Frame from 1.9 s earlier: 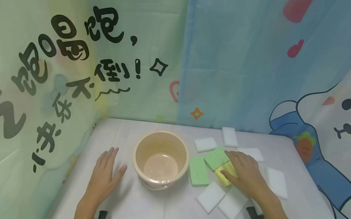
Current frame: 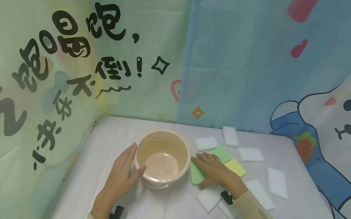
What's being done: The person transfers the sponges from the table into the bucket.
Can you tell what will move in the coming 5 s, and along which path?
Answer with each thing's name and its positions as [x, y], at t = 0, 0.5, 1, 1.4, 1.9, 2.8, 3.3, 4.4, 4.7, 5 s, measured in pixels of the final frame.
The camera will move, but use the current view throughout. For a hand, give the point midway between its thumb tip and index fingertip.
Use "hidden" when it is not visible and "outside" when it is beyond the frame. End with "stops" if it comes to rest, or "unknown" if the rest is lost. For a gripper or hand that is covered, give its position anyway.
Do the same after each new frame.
green sponge: [199, 171] [199, 171] [203, 165] [208, 161] [199, 151] [156, 154] [154, 156] [153, 166] [157, 166] [157, 166]
right hand: [204, 167] [205, 166] [210, 162] [214, 159] [206, 150] [166, 154] [163, 154] [162, 162] [164, 160] [175, 153]

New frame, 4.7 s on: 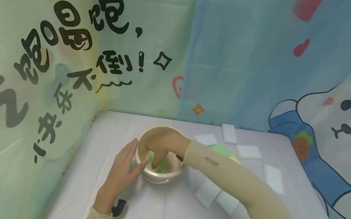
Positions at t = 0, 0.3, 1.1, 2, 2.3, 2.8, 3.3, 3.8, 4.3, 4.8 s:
white sponge: [208, 192] [208, 192] [208, 192] [208, 192] [208, 192] [208, 192] [208, 191] [208, 191] [207, 187] [214, 169]
right hand: [165, 156] [176, 149] [224, 151] [223, 177] [219, 181] [214, 185] [214, 185] [214, 184] [214, 180] [221, 163]

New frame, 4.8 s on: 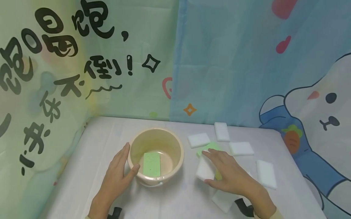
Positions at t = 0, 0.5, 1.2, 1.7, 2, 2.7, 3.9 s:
white sponge: [207, 168] [200, 157] [174, 149] [164, 151] [165, 153] [163, 163] [163, 163]
right hand: [213, 162] [207, 153] [183, 146] [173, 149] [173, 150] [179, 145] [214, 152]

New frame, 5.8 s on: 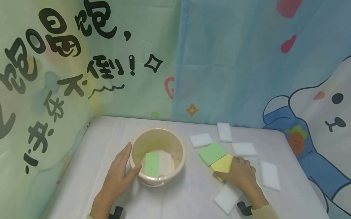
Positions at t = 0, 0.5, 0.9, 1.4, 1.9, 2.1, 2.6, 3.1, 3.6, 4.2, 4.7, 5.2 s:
yellow sponge: [223, 166] [223, 166] [223, 165] [221, 163] [218, 161] [216, 159] [210, 154] [195, 145] [175, 145] [153, 153] [149, 157] [147, 158]
right hand: [232, 163] [233, 164] [233, 161] [229, 160] [225, 158] [223, 156] [217, 151] [204, 143] [185, 142] [166, 149] [162, 153] [159, 152]

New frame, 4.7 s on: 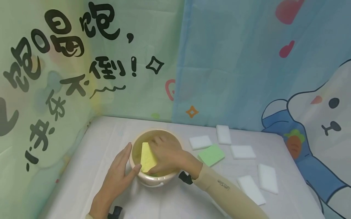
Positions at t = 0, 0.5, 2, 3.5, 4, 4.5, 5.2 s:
right hand: [162, 154] [159, 152] [207, 145] [218, 149] [216, 151] [216, 150] [215, 145]

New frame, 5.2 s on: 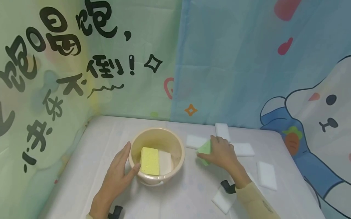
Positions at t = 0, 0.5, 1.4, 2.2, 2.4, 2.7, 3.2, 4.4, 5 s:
green sponge: [206, 151] [203, 144] [181, 139] [162, 151] [160, 154] [159, 157] [164, 160] stops
right hand: [214, 143] [210, 137] [189, 134] [169, 145] [167, 147] [165, 150] [178, 145] [232, 162] [233, 182]

